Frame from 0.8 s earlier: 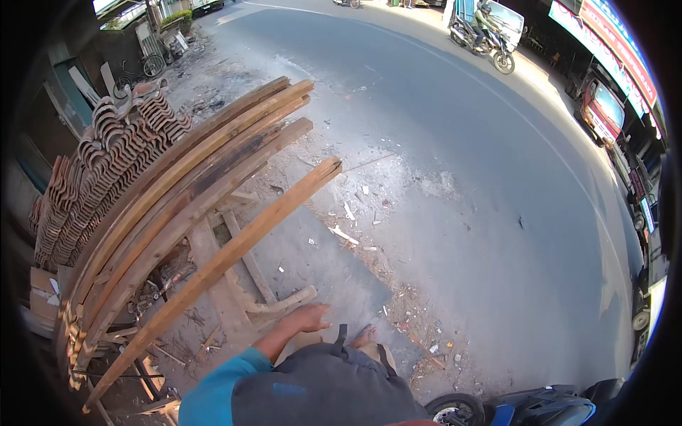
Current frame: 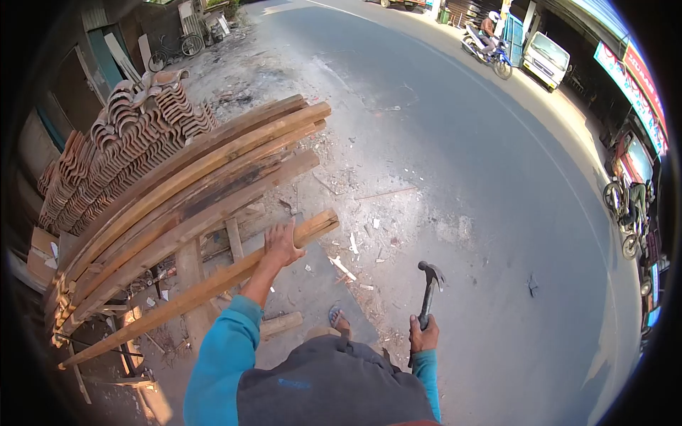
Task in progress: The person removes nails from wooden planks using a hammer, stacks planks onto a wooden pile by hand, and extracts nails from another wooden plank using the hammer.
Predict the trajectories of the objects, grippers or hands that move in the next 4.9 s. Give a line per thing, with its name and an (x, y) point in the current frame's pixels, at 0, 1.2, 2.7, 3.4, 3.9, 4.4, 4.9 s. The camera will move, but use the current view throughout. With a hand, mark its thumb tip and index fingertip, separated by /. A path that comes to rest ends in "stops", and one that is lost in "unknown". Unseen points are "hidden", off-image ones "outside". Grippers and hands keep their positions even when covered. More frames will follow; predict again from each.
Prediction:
claw hammer with dark handle: (427, 301) (403, 194) (359, 247) (366, 234) (350, 236) (351, 223) (420, 217)
long light-brown wooden plank with split end: (208, 288) (215, 281) (225, 272) (213, 280) stops
right hand: (414, 319)/(420, 325) (382, 208)/(382, 214) (357, 259)/(363, 259) (366, 249)/(374, 257) (348, 246)/(356, 254) (352, 235)/(358, 243) (379, 218)/(376, 215)

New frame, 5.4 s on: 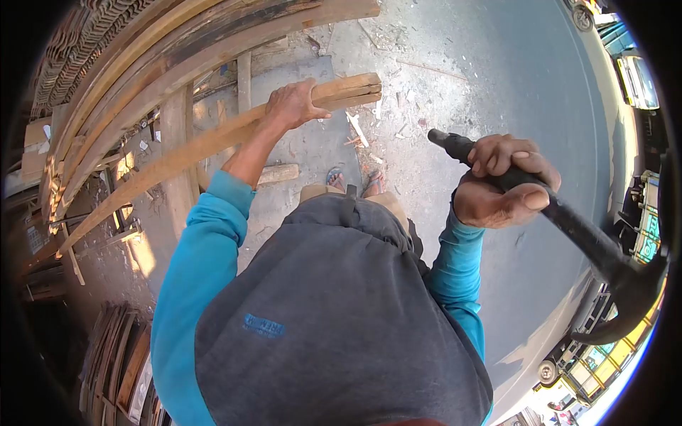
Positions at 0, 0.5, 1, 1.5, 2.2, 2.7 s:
claw hammer with dark handle: (565, 222) (456, 135) (458, 126) (422, 144) (398, 234) (388, 265)
long light-brown wooden plank with split end: (200, 147) (207, 140) (210, 142) (218, 144) (229, 155) (236, 173)
left hand: (328, 119)/(312, 90) (326, 110)/(312, 88) (328, 115)/(309, 93) (331, 118)/(312, 97) (329, 128)/(318, 106) (324, 142)/(320, 123)
right hand: (526, 187)/(506, 149) (424, 145)/(418, 151) (431, 146)/(420, 149) (415, 167)/(418, 178) (380, 284)/(377, 290) (378, 271)/(379, 275)

